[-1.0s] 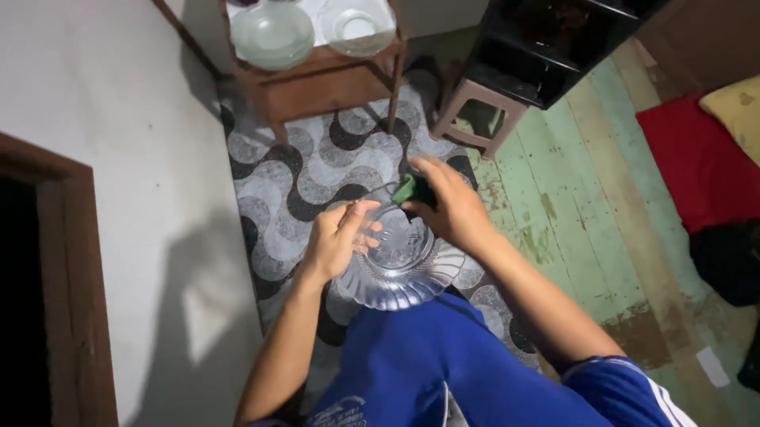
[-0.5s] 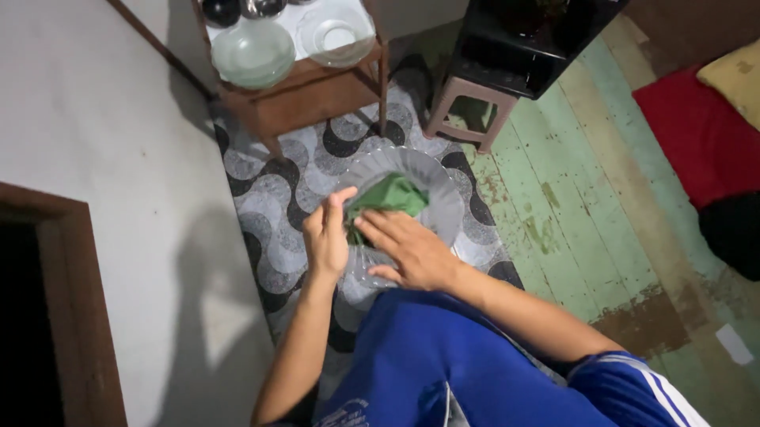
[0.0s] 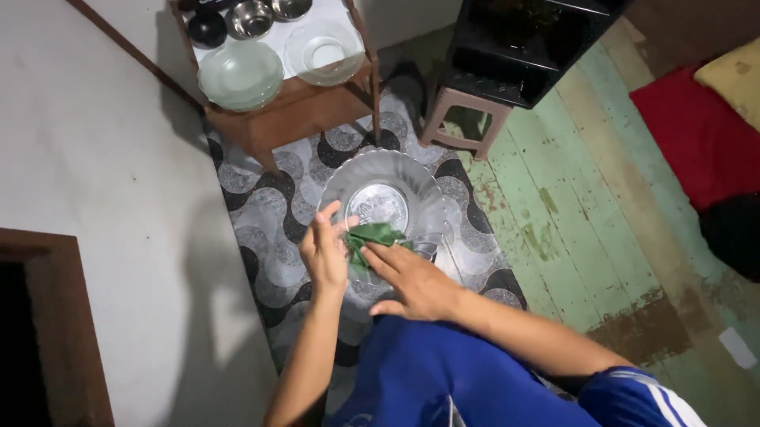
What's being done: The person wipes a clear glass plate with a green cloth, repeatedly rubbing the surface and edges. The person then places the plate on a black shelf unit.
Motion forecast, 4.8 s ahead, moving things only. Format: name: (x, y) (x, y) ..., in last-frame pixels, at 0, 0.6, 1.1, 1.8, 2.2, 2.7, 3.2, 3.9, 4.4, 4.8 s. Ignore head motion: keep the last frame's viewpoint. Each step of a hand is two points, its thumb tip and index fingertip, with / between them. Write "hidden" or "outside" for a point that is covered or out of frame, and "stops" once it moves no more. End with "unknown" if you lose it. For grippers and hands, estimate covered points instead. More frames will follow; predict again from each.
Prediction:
clear fluted glass plate: (382, 213) (407, 194) (411, 160) (430, 56) (462, 80) (389, 82) (366, 131) (383, 145) (468, 116) (587, 13)
green cloth: (372, 243) (400, 201) (437, 158) (492, 48) outside (401, 8) (398, 64) outside stops
left hand: (320, 214)/(339, 203) (348, 190)/(361, 187) (356, 164)/(366, 158) (384, 67)/(370, 68) (439, 108)/(432, 85) (357, 89)/(369, 100) (339, 137)/(354, 139) (394, 170)/(403, 168) (441, 145)/(454, 148) (535, 61)/(552, 59)
right hand: (370, 313)/(361, 247) (388, 292)/(371, 218) (421, 257)/(393, 188) (475, 119)/(444, 104) (494, 77)/(489, 35) (426, 110)/(396, 91) (422, 102)/(417, 92) (425, 147)/(404, 138) (509, 139)/(490, 139) (631, 52)/(607, 54)

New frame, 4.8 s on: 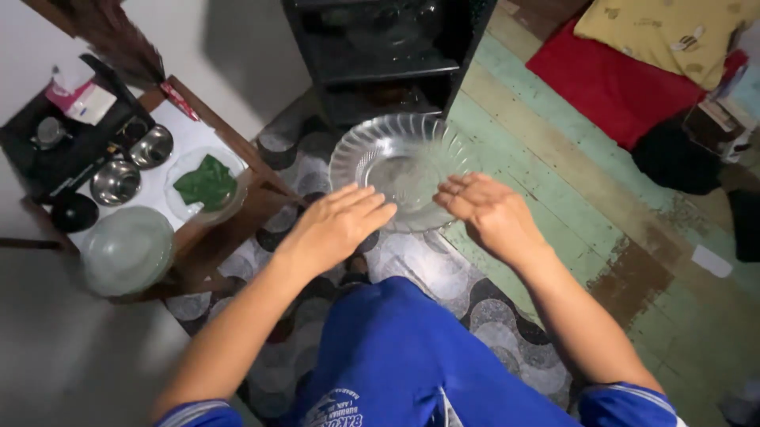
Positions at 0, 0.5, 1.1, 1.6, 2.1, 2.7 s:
clear fluted glass plate: (401, 171) (413, 8) outside outside outside outside
left hand: (375, 221)/(392, 210) (377, 64)/(394, 58) (371, 27)/(382, 29) (361, 41)/(378, 33) (369, 47)/(374, 37) (359, 60)/(365, 26)
right hand: (450, 204)/(434, 201) (464, 33)/(451, 42) (441, 8)/(431, 10) (441, 31)/(425, 20) (452, 29)/(424, 19) (449, 60)/(432, 23)

